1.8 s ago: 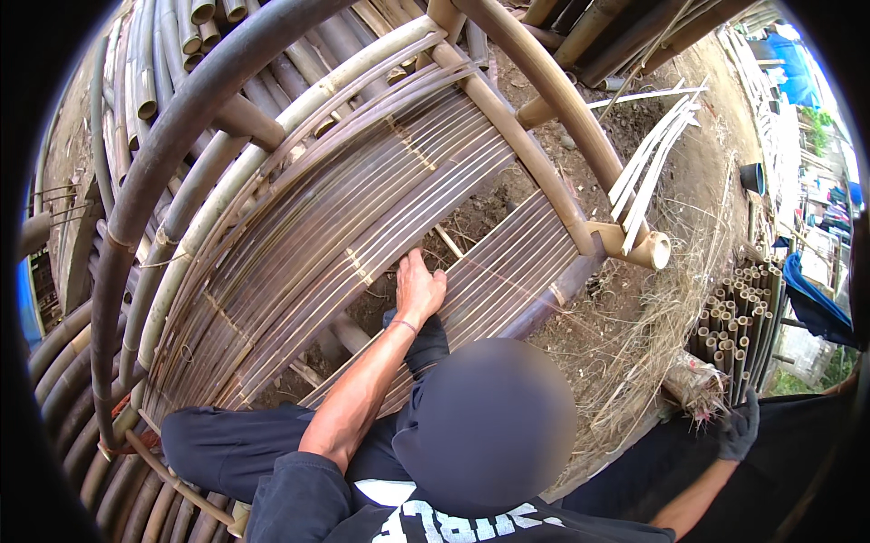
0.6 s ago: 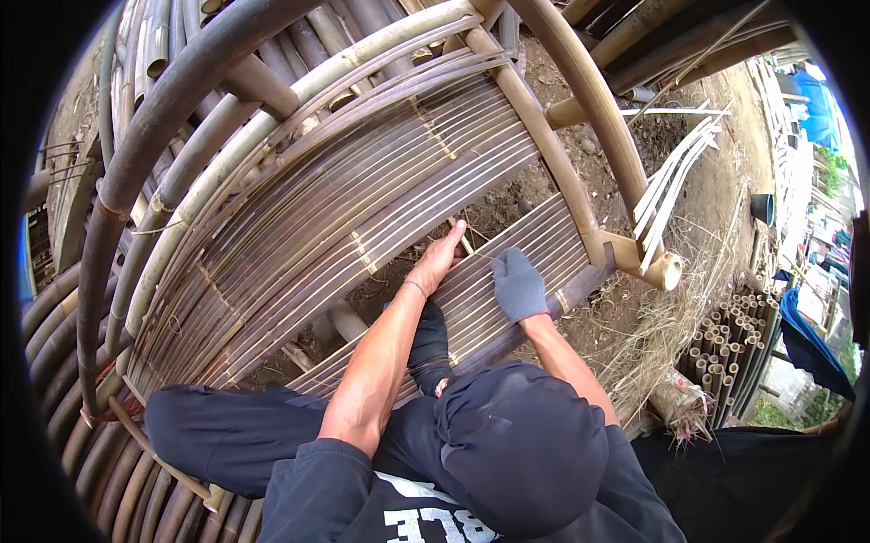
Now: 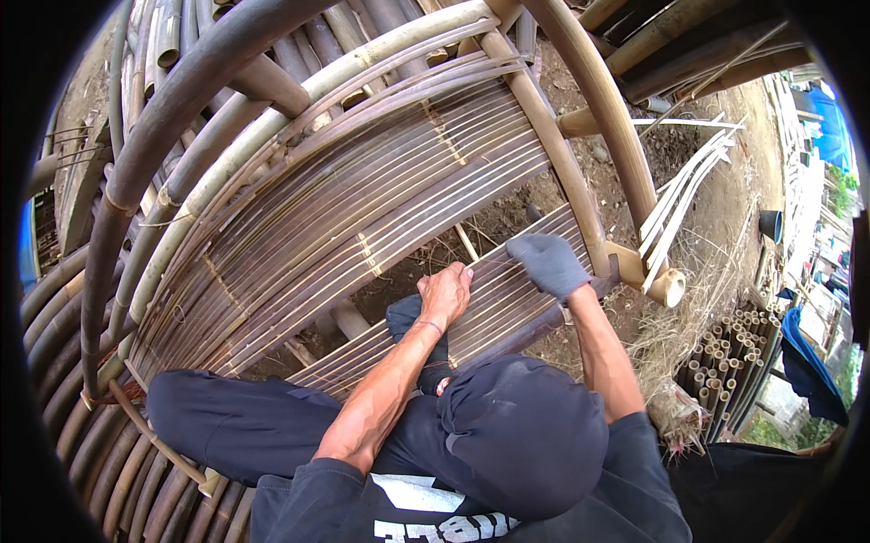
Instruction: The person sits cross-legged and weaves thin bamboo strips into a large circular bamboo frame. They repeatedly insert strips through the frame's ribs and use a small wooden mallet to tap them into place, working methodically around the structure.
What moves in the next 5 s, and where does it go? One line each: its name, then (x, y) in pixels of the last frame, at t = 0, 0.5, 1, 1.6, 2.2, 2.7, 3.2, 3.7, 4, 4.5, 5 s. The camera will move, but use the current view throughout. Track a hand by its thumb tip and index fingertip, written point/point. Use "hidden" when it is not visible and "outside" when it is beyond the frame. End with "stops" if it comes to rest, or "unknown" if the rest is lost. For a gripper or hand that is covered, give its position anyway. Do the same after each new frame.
thin orange twine: (495, 265) (507, 267) (475, 290) hidden hidden hidden hidden hidden hidden hidden hidden
thin orange twine: hidden hidden hidden hidden hidden (370, 380) (353, 355) (361, 372) (316, 331) (318, 342) (423, 366)
left hand: (469, 270)/(464, 275) (468, 270)/(463, 260) (469, 271)/(468, 266) (387, 295)/(387, 288) (336, 381)/(338, 374) (337, 370)/(336, 365) (341, 366)/(341, 357) (334, 370)/(329, 358) (295, 351)/(295, 336) (310, 355)/(313, 352) (301, 357)/(306, 344)
right hand: (520, 252)/(520, 261) (567, 274)/(553, 286) (483, 304)/(488, 310) (527, 316)/(529, 317) (382, 358)/(385, 349) (414, 447)/(418, 433) (357, 370)/(362, 348) (398, 384)/(402, 374) (363, 323)/(366, 322) (328, 346)/(328, 336) (570, 429)/(565, 433)

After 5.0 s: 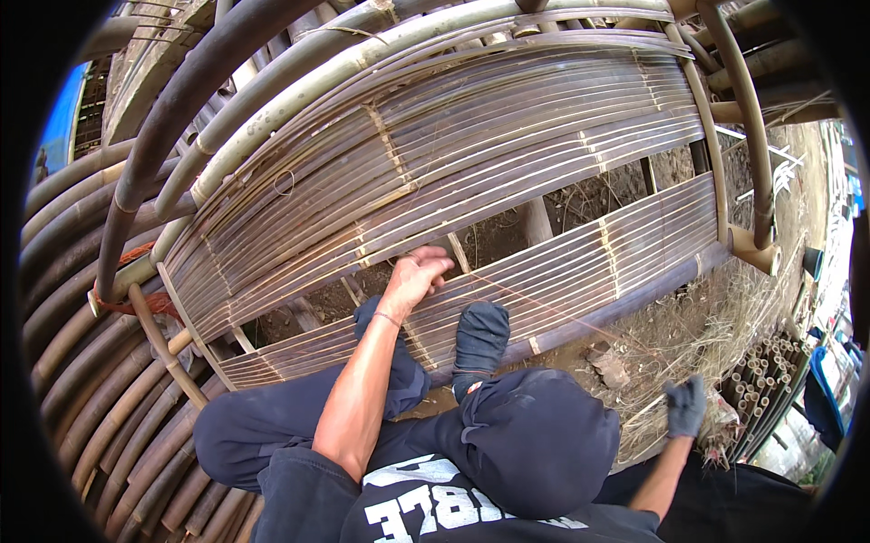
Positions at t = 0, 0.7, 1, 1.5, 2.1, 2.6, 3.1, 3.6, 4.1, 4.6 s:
thin orange twine: (551, 310) (477, 277) (477, 291) (475, 293) (490, 297) hidden hidden hidden hidden hidden
thin orange twine: hidden hidden hidden hidden hidden hidden (423, 313) (391, 320) (407, 315) (409, 369)
left hand: (447, 265)/(446, 255) (451, 237)/(463, 248) (463, 281)/(458, 285) (464, 282)/(457, 290) (468, 278)/(461, 279) (369, 321)/(379, 313) (380, 325)/(377, 319) (383, 325)/(381, 317) (395, 328)/(396, 323) (397, 364)/(378, 364)
right hand: (691, 381)/(686, 386) (483, 285)/(498, 284) (489, 299)/(497, 291) (478, 305)/(495, 312) (515, 307)/(530, 316) (684, 296)/(679, 300) (479, 318)/(479, 301) (391, 342)/(406, 320) (450, 294)/(436, 297) (432, 385)/(453, 387)

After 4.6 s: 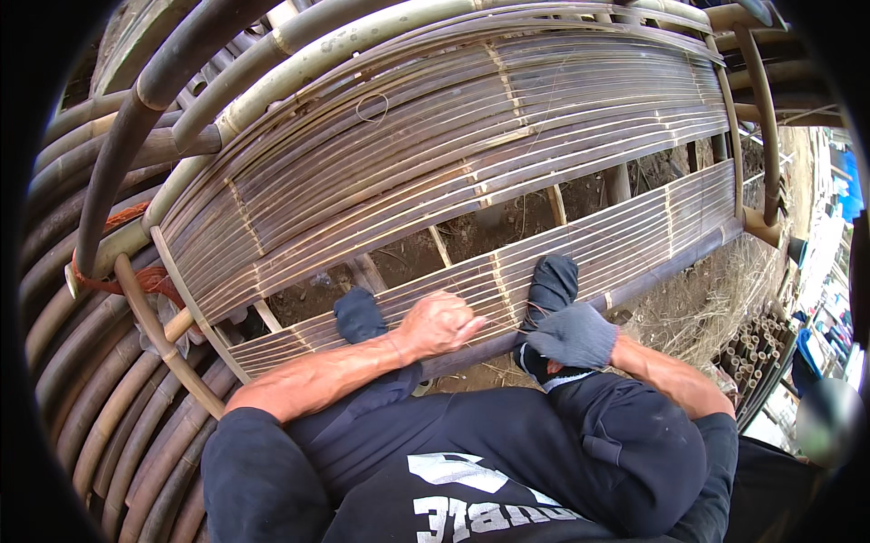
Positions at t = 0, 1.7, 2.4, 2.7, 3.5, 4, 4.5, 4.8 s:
thin orange twine: (507, 327) (518, 291) (473, 267) (456, 269) (479, 286) hidden hidden hidden
left hand: (491, 323)/(465, 327) (441, 266)/(445, 263) (432, 226)/(437, 239) (443, 251)/(439, 257) (450, 278)/(448, 268) (396, 313)/(387, 290) (286, 363)/(287, 351) (303, 355)/(304, 344)
right hand: (544, 339)/(554, 341) (609, 311)/(605, 307) (495, 295)/(510, 273) (475, 285)/(481, 279) (497, 309)/(506, 314) (518, 276)/(520, 274) (696, 269)/(694, 269) (575, 225)/(578, 203)

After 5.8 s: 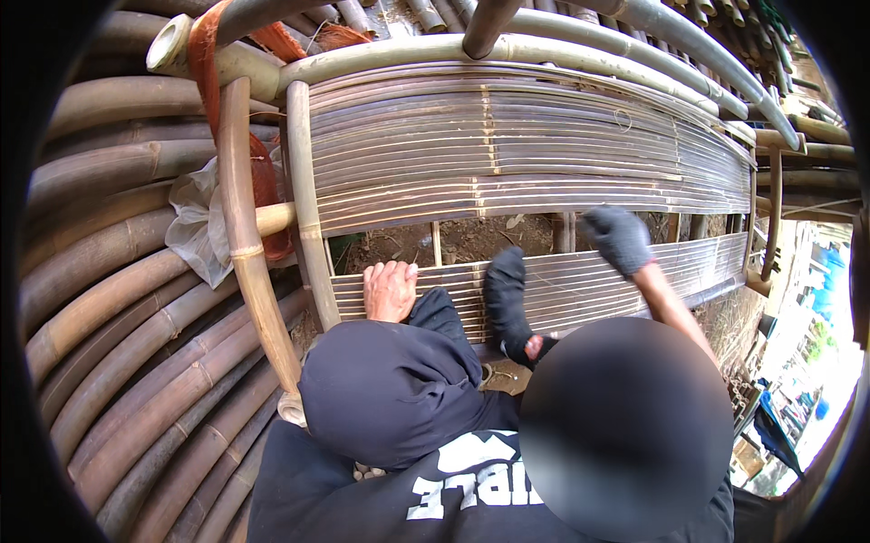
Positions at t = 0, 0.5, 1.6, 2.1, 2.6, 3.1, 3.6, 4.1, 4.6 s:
thin orange twine: hidden hidden (432, 272) (495, 299) (493, 294) (417, 266) (445, 268) (455, 270) (454, 279)
left hand: (413, 266)/(405, 274) (413, 268)/(403, 283) (422, 273)/(428, 279) (411, 257)/(413, 263) (430, 222)/(429, 240) (428, 265)/(419, 273) stops
right hand: (588, 224)/(591, 218) (474, 247)/(480, 250) (449, 285)/(442, 267) (635, 317)/(631, 317) (547, 283)/(553, 261) (445, 252)/(432, 251) (484, 273)/(472, 257) (463, 268)/(476, 264) (471, 285)/(481, 290)

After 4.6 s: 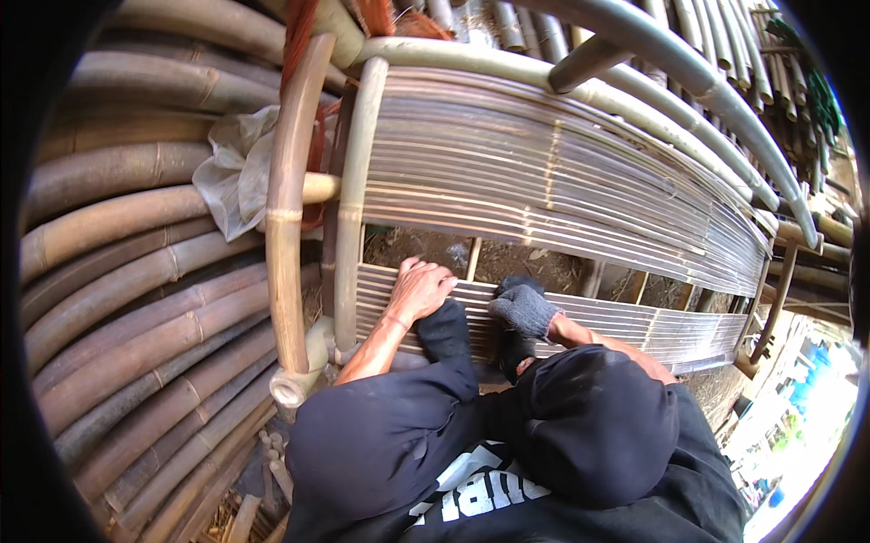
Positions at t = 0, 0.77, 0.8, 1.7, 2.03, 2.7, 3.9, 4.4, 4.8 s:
long thin bamboo slat: (676, 280) (676, 280) (676, 280) (640, 277) (637, 294) (645, 300) (662, 304) stops
thin orange twine: (478, 296) hidden hidden hidden hidden hidden hidden (456, 247) (460, 270)
left hand: (452, 281)/(447, 280) (452, 237)/(463, 229) (451, 236)/(463, 229) (492, 246)/(471, 238) (487, 273)/(465, 271) (448, 268)/(447, 256) (472, 304)/(446, 259) (426, 257)/(431, 255) (454, 266)/(449, 264)
right hand: (494, 306)/(500, 313) (647, 328)/(644, 336) (657, 309)/(651, 318) (627, 262)/(631, 262) (622, 271)/(624, 280) (636, 278)/(641, 286) (636, 325)/(636, 316) (568, 272)/(572, 273) (467, 274)/(460, 269)

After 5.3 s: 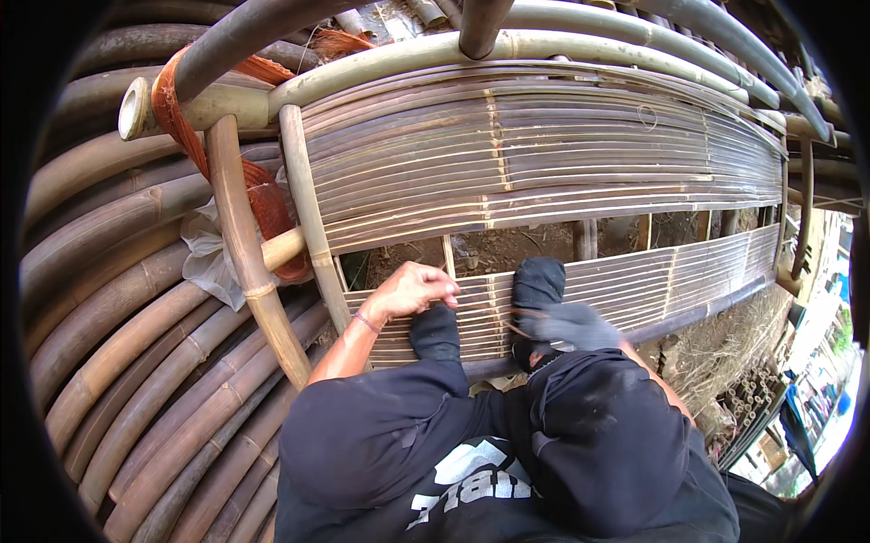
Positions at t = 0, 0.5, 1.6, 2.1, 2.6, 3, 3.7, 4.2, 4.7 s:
thin orange twine: hidden hidden hidden hidden hidden hidden (655, 278) (641, 223) (627, 251)
thin orange twine: (511, 326) (535, 312) (459, 272) (460, 295) hidden hidden hidden hidden hidden
left hand: (452, 287)/(455, 288) (436, 237)/(441, 239) (443, 277)/(441, 282) (448, 275)/(446, 287) (453, 273)/(436, 282) (445, 274)/(426, 283) (640, 280)/(658, 259) (599, 231)/(599, 218) (628, 248)/(619, 249)
right hand: (545, 342)/(541, 336) (637, 412)/(648, 404) (470, 263)/(479, 267) (455, 306)/(468, 312) (629, 294)/(619, 298) (650, 444)/(651, 446) (657, 291)/(654, 296) (685, 230)/(685, 236) (734, 234)/(729, 222)

